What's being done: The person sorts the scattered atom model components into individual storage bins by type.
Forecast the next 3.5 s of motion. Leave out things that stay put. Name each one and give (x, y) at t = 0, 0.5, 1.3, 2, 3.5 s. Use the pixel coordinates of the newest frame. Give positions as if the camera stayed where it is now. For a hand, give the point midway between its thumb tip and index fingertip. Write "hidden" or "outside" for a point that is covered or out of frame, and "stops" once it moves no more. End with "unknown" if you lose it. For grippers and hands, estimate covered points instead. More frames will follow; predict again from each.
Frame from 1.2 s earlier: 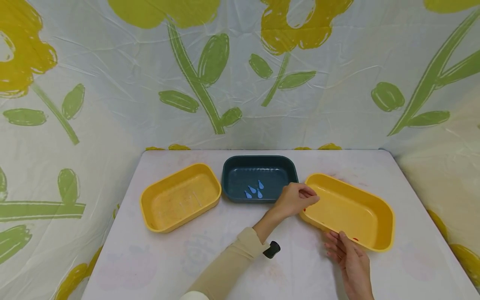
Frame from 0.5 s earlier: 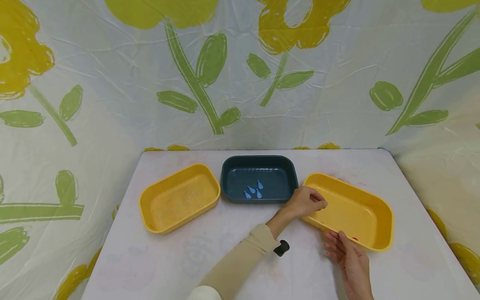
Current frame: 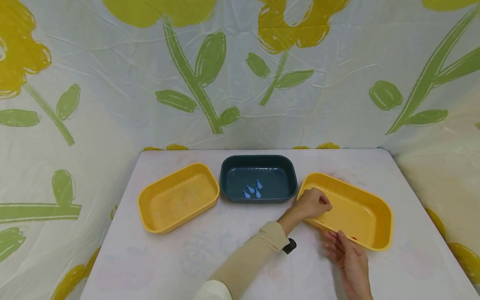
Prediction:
small red atom model piece: hidden hidden hidden (313, 202) (264, 200)
left hand: (338, 208) (337, 215) (338, 209) (332, 204) (284, 200)
right hand: (343, 229) (342, 230) (343, 229) (343, 229) (323, 226)

